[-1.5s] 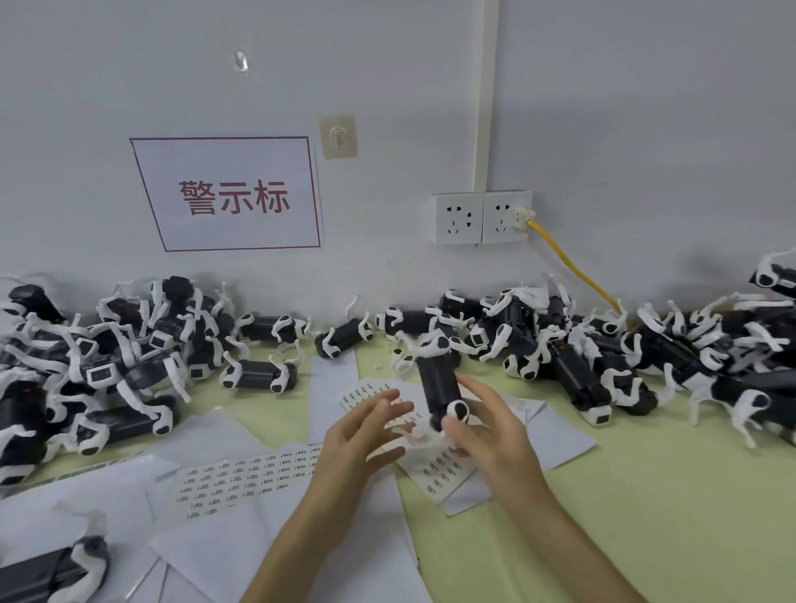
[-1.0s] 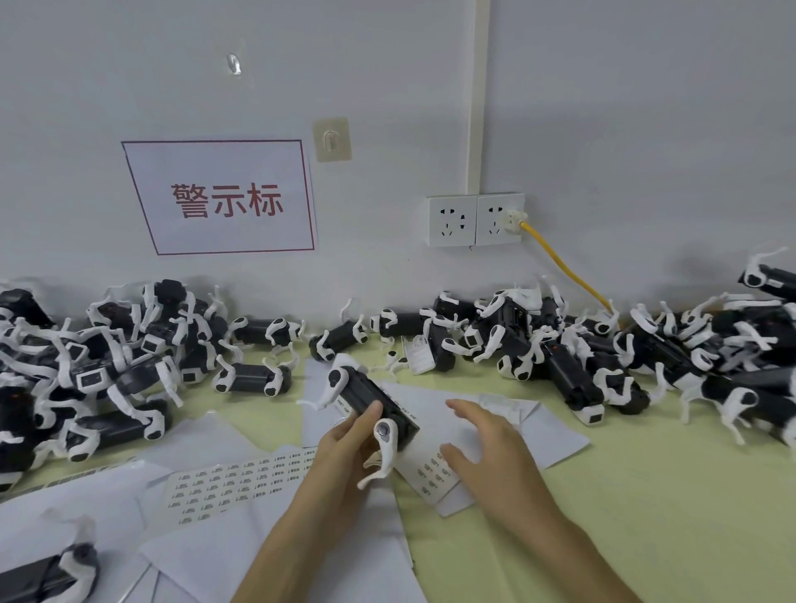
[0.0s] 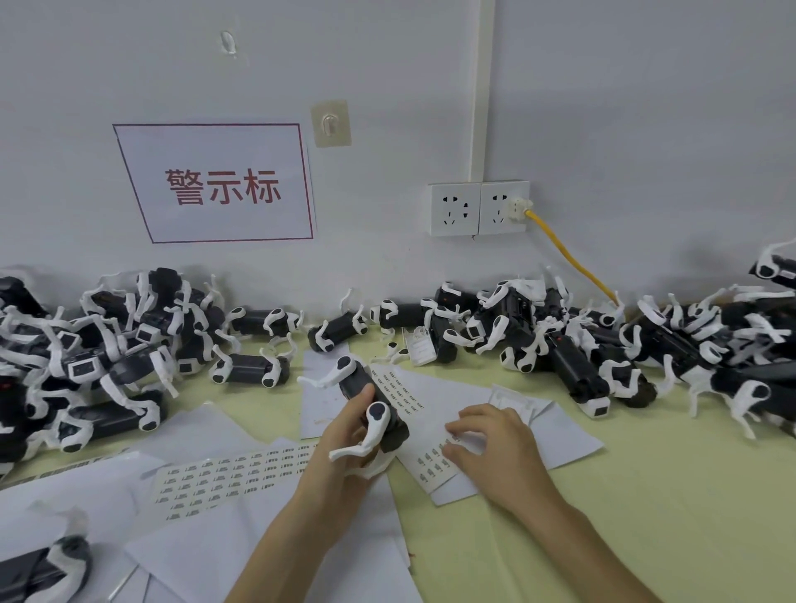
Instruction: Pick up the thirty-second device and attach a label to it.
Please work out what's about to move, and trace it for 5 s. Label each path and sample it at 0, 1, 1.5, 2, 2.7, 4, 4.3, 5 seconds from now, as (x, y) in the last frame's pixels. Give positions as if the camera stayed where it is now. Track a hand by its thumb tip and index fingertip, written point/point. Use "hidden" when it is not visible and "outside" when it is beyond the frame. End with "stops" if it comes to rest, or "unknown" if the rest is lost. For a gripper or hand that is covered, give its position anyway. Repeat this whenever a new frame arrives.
black and white robot dog toy: (372, 408) (400, 422) (397, 416) (383, 404) (403, 418) (440, 407) (422, 450) (420, 437)
white sheet of small labels: (423, 425) (434, 424) (384, 403) stops
left hand: (373, 393)/(394, 402) (409, 409)/(413, 427) (398, 402)/(417, 420) (381, 393)/(415, 413) (423, 400)/(435, 417) (397, 403)/(426, 428) (431, 419)/(455, 446) (427, 417)/(446, 416)
right hand: (440, 444)/(442, 425) (464, 446)/(448, 439) (472, 436)/(441, 401) (458, 430)/(431, 403) (444, 426)/(437, 421) (480, 391)/(464, 369) (455, 382)/(452, 371) (438, 410)/(435, 413)

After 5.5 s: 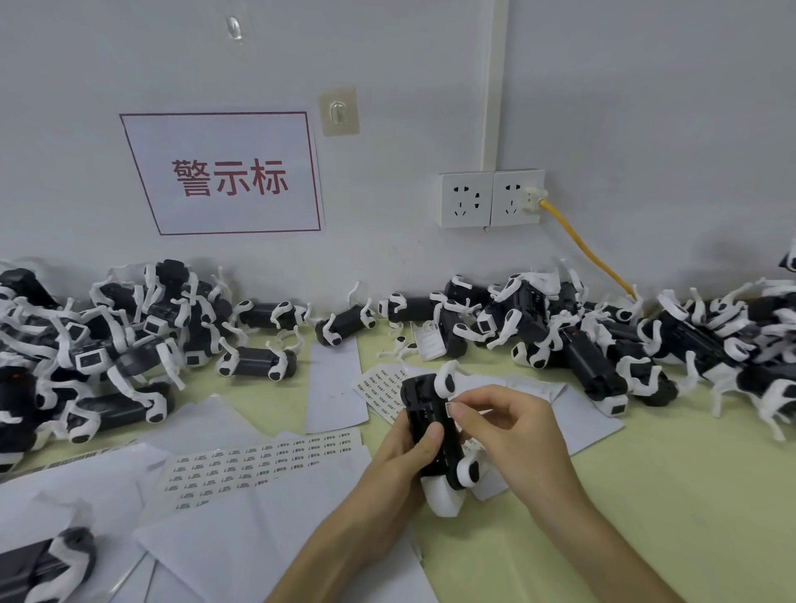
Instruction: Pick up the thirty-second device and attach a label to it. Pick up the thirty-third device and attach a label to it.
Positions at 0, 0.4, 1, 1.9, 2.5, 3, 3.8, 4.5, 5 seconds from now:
black and white robot dog toy: (434, 433) (435, 434) (436, 438) (434, 454) (425, 455) (425, 455) (440, 416) (695, 230) outside
left hand: (447, 430)/(456, 407) (452, 433)/(449, 400) (454, 436)/(449, 396) (450, 423)/(465, 429) (449, 415)/(451, 450) (452, 435)/(450, 448) (398, 399)/(416, 417) (381, 390)/(415, 404) (376, 388)/(410, 402)
right hand: (450, 407)/(450, 407) (451, 406)/(452, 411) (449, 411)/(452, 409) (442, 424)/(448, 426) (440, 421)/(438, 422) (449, 423)/(440, 420) (476, 410)/(477, 403) (727, 314)/(615, 298) (478, 429)/(484, 392)

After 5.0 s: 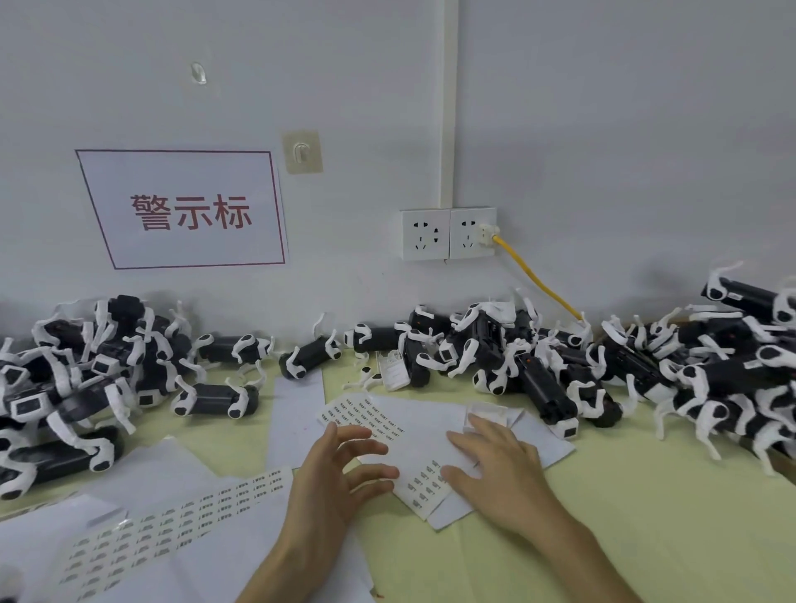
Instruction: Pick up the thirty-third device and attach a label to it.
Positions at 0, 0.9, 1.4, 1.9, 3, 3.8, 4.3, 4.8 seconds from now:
black and white robot dog toy: (215, 399) (215, 399) (223, 392) (340, 419) (374, 469) (374, 469) (374, 469) hidden
white sheet of small labels: (414, 448) (414, 448) (402, 431) (408, 439) (404, 393) (397, 414) stops
left hand: (337, 423)/(371, 436) (275, 419)/(255, 366) (240, 406)/(243, 407) (304, 356)/(335, 376) (375, 424)/(382, 407) (396, 439)/(410, 443) (408, 436)/(411, 451) (382, 436)/(393, 440)
right hand: (440, 459)/(446, 421) (430, 458)/(442, 404) (421, 464)/(431, 418) (422, 469)/(428, 439) (436, 414)/(443, 395) (407, 445)/(402, 430) (412, 446)/(408, 435) (400, 451)/(400, 426)

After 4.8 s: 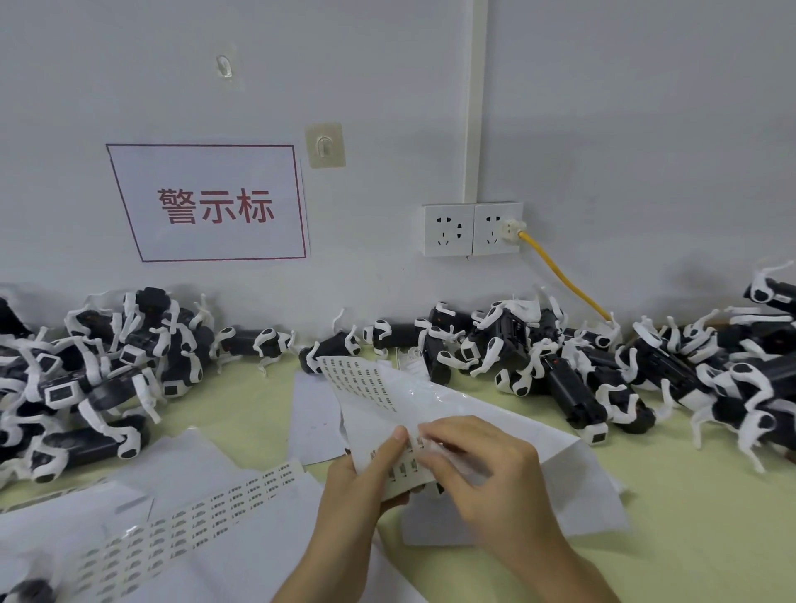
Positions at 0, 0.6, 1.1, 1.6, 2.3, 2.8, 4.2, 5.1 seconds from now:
black and white robot dog toy: (409, 475) (409, 475) (409, 475) (409, 475) (409, 475) (409, 475) (409, 475) (408, 414)
white sheet of small labels: (417, 413) (405, 416) (409, 420) (414, 417) (369, 427) stops
left hand: (405, 435)/(416, 440) (413, 437)/(427, 434) (423, 430)/(429, 460) (406, 437)/(393, 420) (417, 432)/(420, 436) (410, 431)/(416, 444) (356, 428)/(354, 403) (355, 401)/(393, 394)
right hand: (424, 452)/(424, 426) (429, 448)/(427, 416) (435, 446)/(433, 438) (446, 435)/(436, 434) (474, 415)/(427, 421) (454, 426)/(421, 426) (496, 403)/(518, 358) (425, 461)/(473, 353)

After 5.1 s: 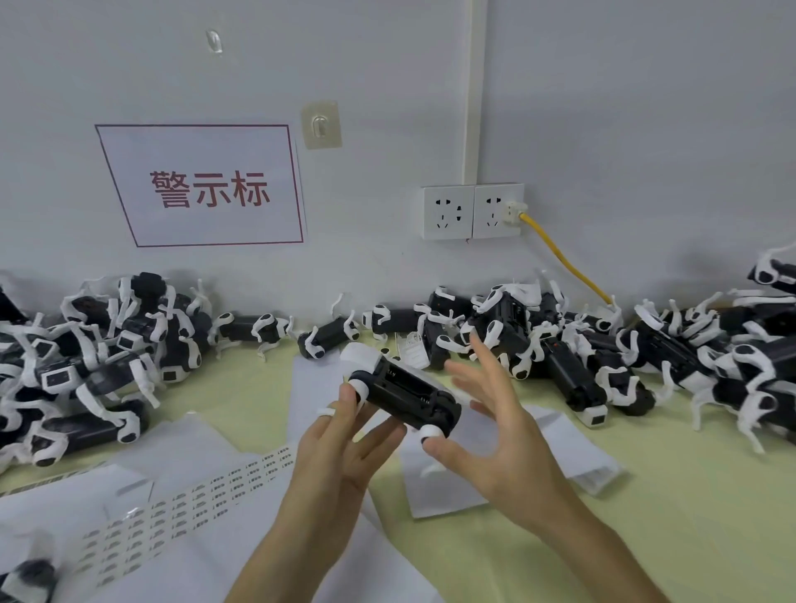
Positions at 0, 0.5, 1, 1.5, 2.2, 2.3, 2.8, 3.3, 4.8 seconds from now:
black and white robot dog toy: (402, 392) (395, 383) (442, 374) (436, 456) (412, 428) (412, 428) stops
left hand: (352, 385)/(391, 377) (341, 383)/(376, 376) (377, 394)/(381, 392) (463, 486)/(457, 437) (433, 435)/(433, 395) (438, 429)/(434, 394) (441, 440)/(430, 394) (443, 440)/(432, 398) (434, 439)/(445, 404)
right hand: (423, 444)/(471, 336) (440, 427)/(477, 336) (488, 382)/(521, 321) (465, 396)/(477, 344) (447, 412)/(438, 406) (447, 413)/(438, 407) (439, 412)/(437, 415) (441, 410)/(439, 417) (434, 403)/(437, 424)

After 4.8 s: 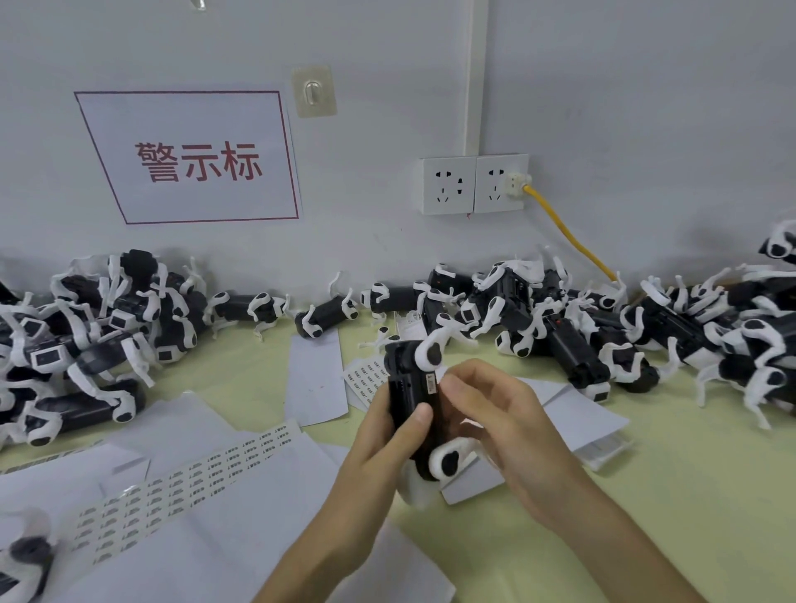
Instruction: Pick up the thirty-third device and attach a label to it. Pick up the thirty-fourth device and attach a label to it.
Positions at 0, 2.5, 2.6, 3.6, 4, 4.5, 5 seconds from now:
black and white robot dog toy: (97, 357) (97, 357) (92, 346) (319, 373) (343, 366) stops
white sheet of small labels: (373, 388) (373, 388) (373, 388) (429, 361) (411, 354) (396, 377) (396, 383)
left hand: (434, 415)/(445, 379) (133, 343)/(159, 354) (137, 338)/(167, 339) (372, 398)/(365, 429) (411, 391)/(418, 386) (402, 384)/(420, 404) (404, 385)/(424, 416)
right hand: (433, 378)/(436, 400) (589, 317)/(559, 304) (572, 316)/(537, 308) (472, 392)/(483, 405) (455, 385)/(453, 373) (419, 411)/(416, 389) (427, 404)/(423, 406)

